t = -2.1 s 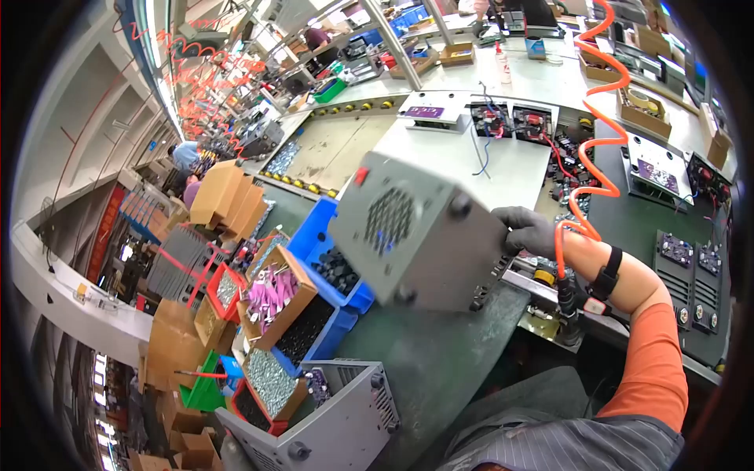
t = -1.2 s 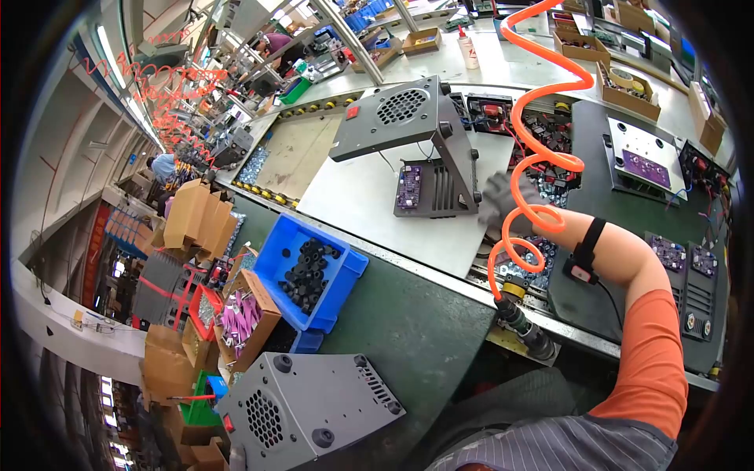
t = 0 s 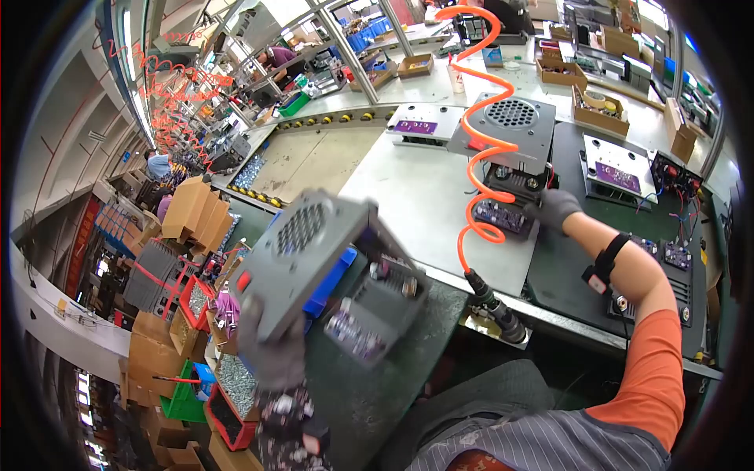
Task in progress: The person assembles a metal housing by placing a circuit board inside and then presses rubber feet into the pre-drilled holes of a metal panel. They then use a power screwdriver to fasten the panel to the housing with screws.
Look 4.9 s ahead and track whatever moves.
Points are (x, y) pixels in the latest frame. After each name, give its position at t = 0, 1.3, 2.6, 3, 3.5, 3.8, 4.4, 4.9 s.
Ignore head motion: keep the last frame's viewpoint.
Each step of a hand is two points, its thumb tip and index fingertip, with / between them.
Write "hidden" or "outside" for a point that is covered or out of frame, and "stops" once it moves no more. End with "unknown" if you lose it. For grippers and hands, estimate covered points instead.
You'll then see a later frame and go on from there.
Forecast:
grey housing with fan grille and red switch: (507, 159) (295, 152) stops
grey housing with fan grille and red switch: (330, 277) (379, 170) stops
white conveyor pallet: (430, 200) (412, 226) (305, 170) stops
dark green conveyor pallet: (613, 241) (613, 241) (582, 242) (527, 224) stops
left hand: (263, 302)/(259, 287) (509, 272)/(500, 231) (488, 315)/(496, 281) (477, 308)/(476, 272) (441, 278)/(407, 245) unknown
right hand: (529, 206)/(543, 207) (582, 274)/(575, 256) (670, 315)/(675, 325) (631, 307)/(630, 301) (629, 306)/(644, 278) (634, 309)/(635, 294) (656, 308)/(651, 307) (644, 315)/(644, 305)

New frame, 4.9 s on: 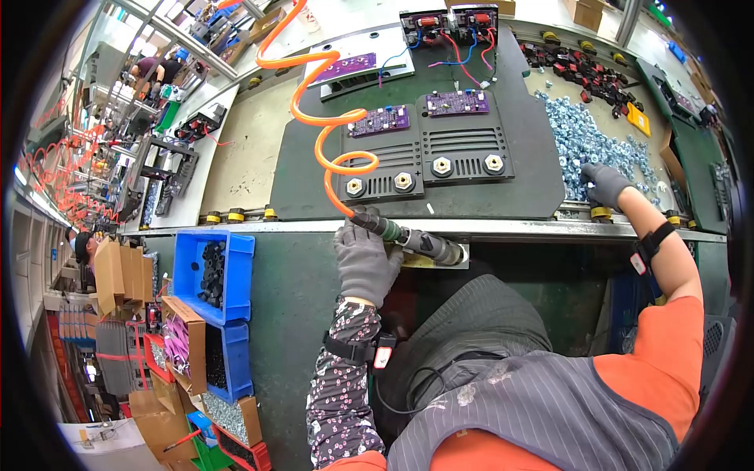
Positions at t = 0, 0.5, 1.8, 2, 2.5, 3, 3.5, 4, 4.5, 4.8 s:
dark green conveyor pallet: (418, 130) (418, 130) (418, 130) (418, 130) (386, 129) (390, 124) (393, 125) (390, 118) stops
silver flange nuts: hidden hidden (590, 142) (529, 143) hidden hidden hidden hidden hidden (430, 156)
purple-sleeved metal connector strip: hidden hidden hidden hidden hidden hidden (167, 354) (146, 369) (252, 277) (299, 209)
left hand: (400, 250)/(371, 213) (396, 252)/(370, 218) (388, 248)/(374, 213) (388, 247)/(377, 217) (293, 286)/(282, 261) (162, 361)/(165, 368) (174, 363)/(171, 367) (153, 372)/(157, 369) (245, 293)/(246, 290) (284, 199)/(285, 200)
right hand: (593, 190)/(588, 180) (594, 190)/(592, 185) (589, 144)/(585, 151) (527, 138)/(530, 145) (485, 133)/(485, 125) (506, 131)/(506, 120) (505, 132)/(505, 121) (499, 133)/(499, 121) (493, 121)/(491, 128) (432, 148)/(425, 151)

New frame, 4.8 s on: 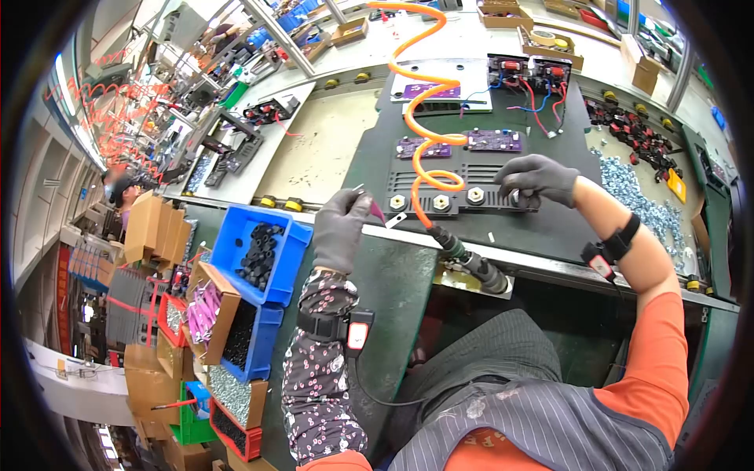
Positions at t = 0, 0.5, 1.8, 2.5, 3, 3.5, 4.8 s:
silver flange nuts: (504, 188) hidden hidden hidden hidden hidden (564, 212)
purple-sleeved metal connector strip: (377, 210) (420, 195) hidden hidden hidden hidden (446, 173)
purple-sleeved metal connector strip: hidden hidden hidden hidden hidden (192, 325) (519, 195)
left hand: (366, 197)/(365, 198) (415, 183)/(408, 174) (418, 185)/(412, 177) (410, 185)/(405, 188) (310, 229)/(297, 213) (191, 331)/(191, 338) (514, 180)/(514, 170)
right hand: (508, 182)/(500, 184) (461, 188)/(451, 180) (440, 200)/(441, 192) (435, 201)/(437, 189) (438, 200)/(440, 194) (451, 197)/(456, 193) (574, 219)/(565, 202)

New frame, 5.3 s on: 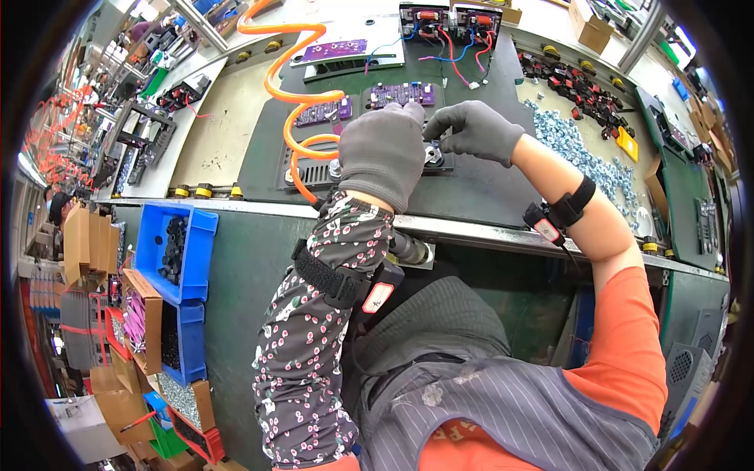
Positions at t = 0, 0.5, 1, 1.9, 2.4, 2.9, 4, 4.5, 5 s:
pneumatic screwdriver with orange coiled hose: (403, 246) (403, 246) (393, 239) (374, 226) (367, 273) (366, 256) (374, 234) stops
pair of red and black rocker switches: hidden hidden hidden hidden hidden hidden (582, 99) (585, 107) (495, 161)
left hand: (410, 127)/(409, 118) (420, 124)/(420, 114) (421, 133)/(419, 120) (314, 243)/(303, 219) (317, 244)/(307, 222) (317, 244)/(306, 225) (311, 239)/(297, 222) (313, 239)/(300, 225) (317, 241)/(303, 223)
right hand: (444, 146)/(429, 136) (435, 154)/(432, 148) (443, 137)/(448, 133) (398, 261)/(397, 219) (387, 276)/(388, 249) (403, 278)/(394, 239) (573, 107)/(586, 93) (574, 111)/(580, 105) (503, 181)/(495, 141)

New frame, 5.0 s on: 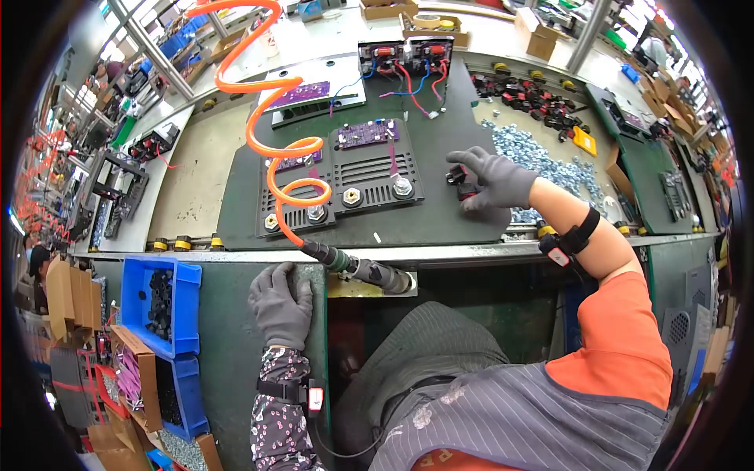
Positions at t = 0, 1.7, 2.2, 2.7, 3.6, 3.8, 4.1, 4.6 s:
grey L-shaped vented metal panel: hidden hidden hidden (676, 307) (348, 383) (321, 449) (310, 381) (273, 343)
grey L-shaped vented metal panel: hidden hidden hidden (678, 307) (207, 344) (182, 446) outside (283, 410)

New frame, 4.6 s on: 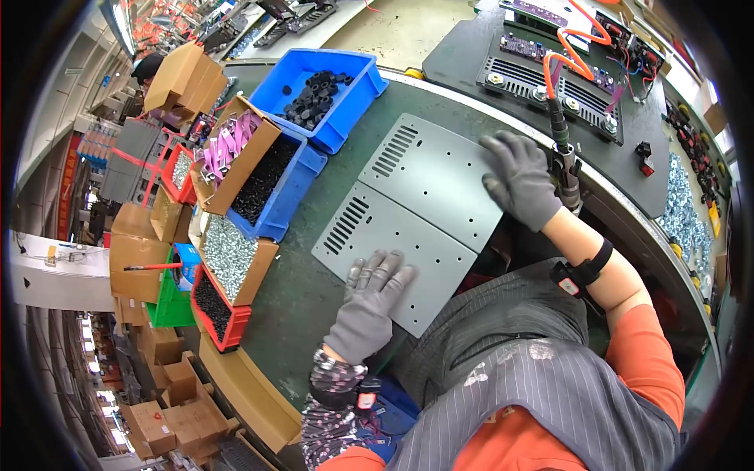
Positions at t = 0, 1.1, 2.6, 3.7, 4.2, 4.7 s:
handful of black rubber feet: hidden (319, 108) (311, 96) (369, 220) (369, 232) (355, 234)
black rubber foot: hidden hidden hidden (403, 216) (430, 204) (431, 199)
black rubber foot: hidden hidden hidden hidden (359, 254) (340, 266)
left hand: (383, 297)/(408, 267) (356, 271)/(354, 254) (356, 274)/(353, 255) (392, 249)/(347, 197) (379, 250)/(365, 223) (354, 271)/(339, 258)
right hand: (492, 177)/(489, 148) (322, 127)/(325, 100) (314, 104)/(311, 96) (417, 230)/(387, 188) (451, 246)/(435, 204) (454, 242)/(448, 224)

